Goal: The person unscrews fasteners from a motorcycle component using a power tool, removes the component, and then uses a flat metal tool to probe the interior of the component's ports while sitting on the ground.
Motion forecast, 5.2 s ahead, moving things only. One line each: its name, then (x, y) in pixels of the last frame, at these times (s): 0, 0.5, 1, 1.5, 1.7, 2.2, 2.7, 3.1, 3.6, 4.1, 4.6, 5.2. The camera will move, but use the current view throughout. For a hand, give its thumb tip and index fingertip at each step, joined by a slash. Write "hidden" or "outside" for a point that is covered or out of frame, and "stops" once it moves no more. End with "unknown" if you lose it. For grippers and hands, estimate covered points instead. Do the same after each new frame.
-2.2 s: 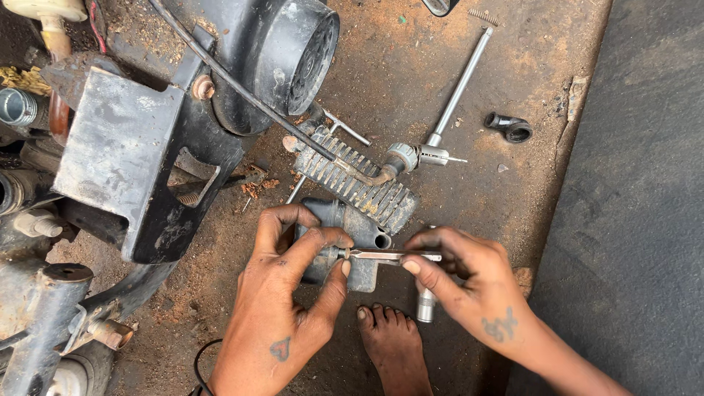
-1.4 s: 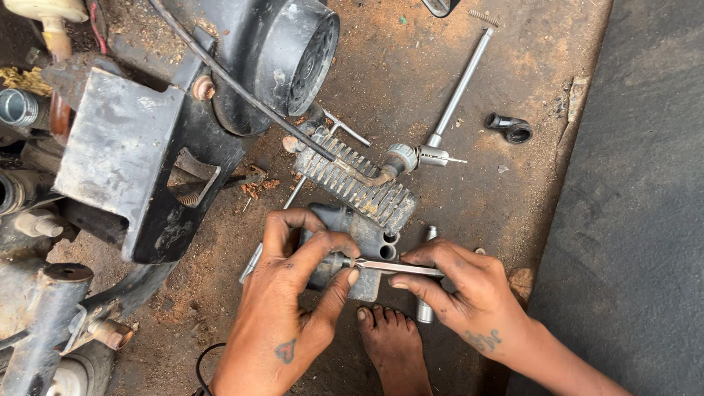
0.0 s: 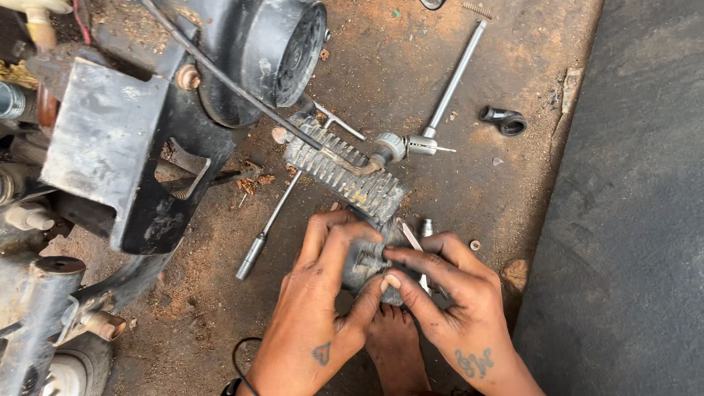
gray plastic air filter box: (368, 262) (392, 263) (312, 307) (355, 304) (336, 260) (360, 253) (351, 250) (351, 249) (353, 245) (355, 245) (349, 246) (350, 248)
metal screwdriver bit: (415, 246) (476, 236) (484, 219) (440, 236) (411, 254) (387, 271) (370, 269) stops
left hand: (383, 283)/(375, 236) (384, 300)/(382, 240) (312, 349)/(273, 299) (365, 351)/(322, 289) (328, 315)/(304, 273) (377, 294)/(325, 253) (357, 289)/(318, 250) (359, 289)/(318, 250) (361, 288)/(329, 243) (365, 288)/(338, 243) (353, 274)/(349, 264) (352, 272)/(349, 265)
right hand: (393, 281)/(397, 250) (448, 269)/(454, 249) (474, 232)/(484, 220) (444, 251)/(444, 233) (416, 266)/(413, 251) (412, 284)/(406, 276) (385, 279)/(383, 266) (384, 276)/(390, 271) (378, 273)/(384, 279) (391, 282)/(385, 262) (378, 267)/(388, 262) (391, 268)/(395, 277)

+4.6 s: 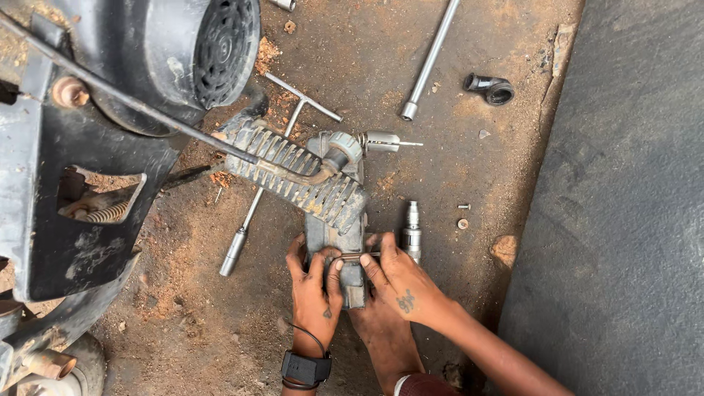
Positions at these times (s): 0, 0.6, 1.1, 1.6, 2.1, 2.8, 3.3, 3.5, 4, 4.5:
left hand: (340, 263)/(336, 251) (339, 261)/(336, 253) (340, 262)/(336, 254) (338, 262)/(334, 252) (338, 262)/(335, 252) (339, 261)/(335, 253) (338, 262)/(324, 241) (345, 271)/(320, 239) (347, 255)/(302, 231) (347, 256)/(303, 230)
right hand: (366, 254)/(377, 248) (381, 254)/(385, 263) (382, 257)/(383, 262) (375, 264)/(376, 251) (377, 264)/(381, 255) (378, 261)/(379, 252) (379, 254)/(382, 263) (378, 262)/(378, 252) (381, 247)/(380, 263) (376, 260)/(378, 255)

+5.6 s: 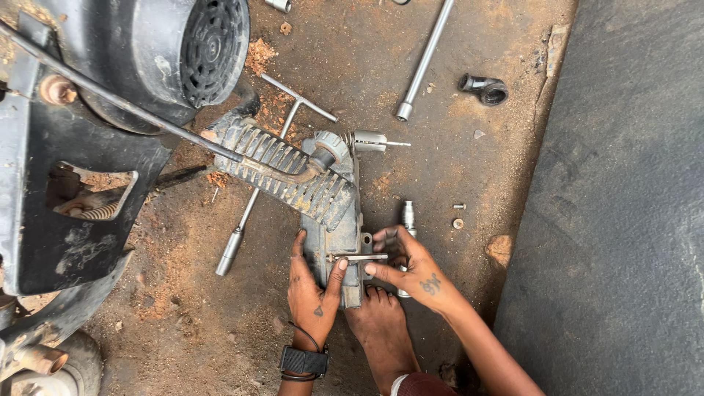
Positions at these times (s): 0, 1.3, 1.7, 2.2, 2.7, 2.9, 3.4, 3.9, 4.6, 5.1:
gray plastic air filter box: (333, 233) (338, 230) (350, 225) (350, 224) (351, 226) (350, 227) stops
metal screwdriver bit: (361, 256) (379, 248) (390, 244) (381, 250) (380, 256) (378, 255) (373, 258) (376, 257) (381, 253) (383, 265)
small metal screw: (331, 257) hidden hidden hidden (352, 256) (350, 257) stops
left hand: (345, 261)/(300, 232) (347, 267)/(327, 253) (353, 270)/(346, 256) (348, 279)/(347, 256) (347, 270)/(335, 253) (349, 272)/(334, 251) (344, 271)/(331, 251) (348, 271)/(335, 250) (347, 271)/(334, 249) (364, 284)/(308, 244)
right hand: (372, 266)/(376, 250) (388, 255)/(388, 244) (397, 248)/(396, 240) (395, 252)/(389, 245) (397, 259)/(389, 252) (394, 257)/(387, 256) (384, 268)/(385, 258) (389, 249)/(388, 269) (393, 254)/(389, 246) (361, 268)/(363, 263)

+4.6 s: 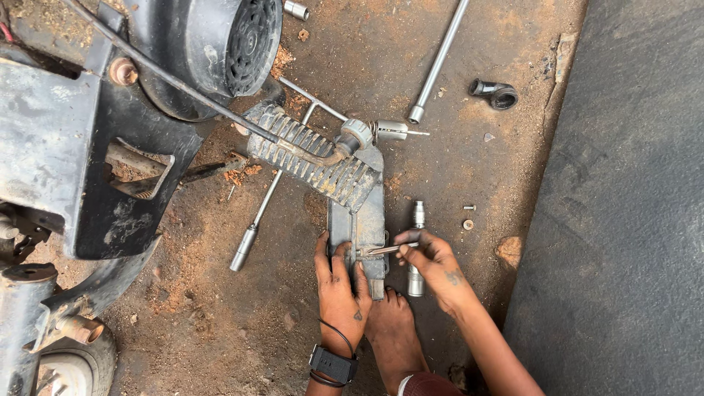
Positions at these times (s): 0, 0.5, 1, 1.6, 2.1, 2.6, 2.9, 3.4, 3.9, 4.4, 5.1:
gray plastic air filter box: (359, 222) (356, 226) (371, 222) (362, 218) (372, 207) (337, 266) (337, 269) stops
metal screwdriver bit: (392, 249) (393, 259) (422, 265) (499, 240) (508, 236) (434, 228) (358, 260) stops
small metal screw: (361, 254) (362, 256) (420, 237) (492, 214) (464, 197) stops
left hand: (359, 264)/(345, 243) (375, 277)/(321, 240) (389, 282)/(336, 242) (369, 250)/(315, 220) (398, 222)/(351, 191) (359, 268)/(294, 228) (356, 274)/(299, 226) (358, 282)/(305, 228) stops
right hand: (403, 249)/(399, 241) (372, 262)/(374, 258) (408, 264)/(408, 262) (497, 219)/(494, 213) (519, 220)/(516, 210) (442, 243)/(439, 236) (375, 272)/(367, 265) (371, 265)/(367, 273) (366, 265)/(363, 278) (366, 266)/(373, 260) (370, 264)/(371, 264)

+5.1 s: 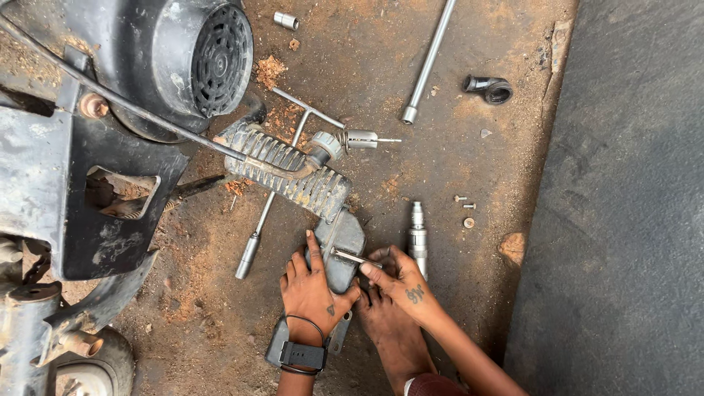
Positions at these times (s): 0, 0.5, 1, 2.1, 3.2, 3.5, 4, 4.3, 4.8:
left hand: (358, 287)/(303, 231) (361, 287)/(321, 228) (358, 279)/(319, 236) stops

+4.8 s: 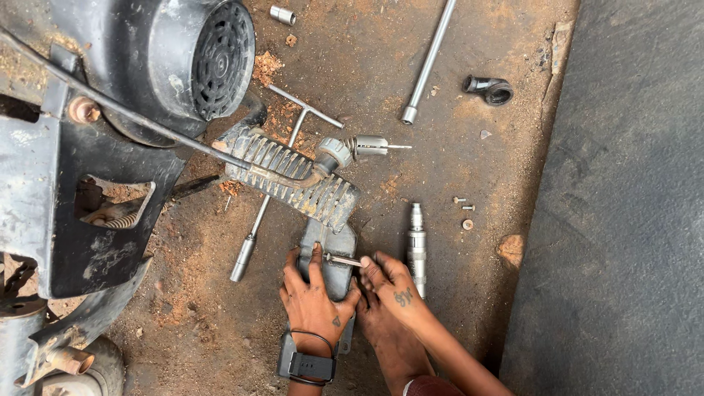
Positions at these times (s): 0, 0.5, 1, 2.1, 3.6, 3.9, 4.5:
gray plastic air filter box: (332, 282) (333, 281) (332, 279) (336, 267) (290, 288) (281, 302) (293, 307)
metal screwdriver bit: (351, 262) (352, 260) (359, 260) (472, 245) (398, 313) (321, 304) (313, 313)
small metal screw: (328, 257) (329, 256) (330, 256) (472, 210) (438, 234) stops
left hand: (356, 288)/(315, 244) (357, 289)/(316, 248) (357, 287)/(316, 254) (362, 280)/(310, 241) (323, 316)/(233, 279) (327, 326)/(236, 283) (345, 335)/(246, 294)
right hand: (363, 261)/(362, 272) (361, 262)/(360, 269) (355, 270)/(361, 258) (470, 224)/(466, 221) (410, 328)/(388, 288) (339, 323)/(328, 302) (333, 327)/(332, 318)

